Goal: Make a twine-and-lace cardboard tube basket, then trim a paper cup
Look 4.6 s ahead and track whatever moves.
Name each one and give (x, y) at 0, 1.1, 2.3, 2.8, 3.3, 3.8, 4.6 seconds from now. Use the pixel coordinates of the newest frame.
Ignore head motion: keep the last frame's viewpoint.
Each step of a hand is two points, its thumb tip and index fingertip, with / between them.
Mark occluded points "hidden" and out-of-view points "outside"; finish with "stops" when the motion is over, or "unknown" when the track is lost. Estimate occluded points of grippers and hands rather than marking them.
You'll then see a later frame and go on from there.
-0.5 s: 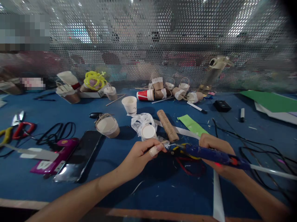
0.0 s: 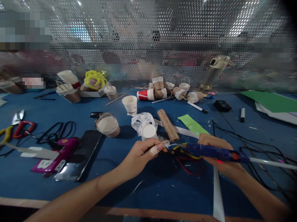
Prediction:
blue hot glue gun: (211, 152) (209, 134) (203, 133) stops
thin twine handle strip: (165, 144) (165, 145) (165, 151) (170, 150) (172, 153) (174, 155) (175, 156)
left hand: (162, 146)/(165, 153) (161, 145)/(164, 154) (161, 151)/(163, 163) (162, 147)/(163, 158) (165, 150)/(167, 158) (167, 157)/(169, 165) (167, 159)/(170, 165)
right hand: (198, 151)/(210, 157) (204, 137)/(206, 136) (178, 153)/(166, 143) (190, 156)/(188, 155) (189, 163)/(185, 164) (189, 150)/(186, 152) (190, 158)/(187, 161)

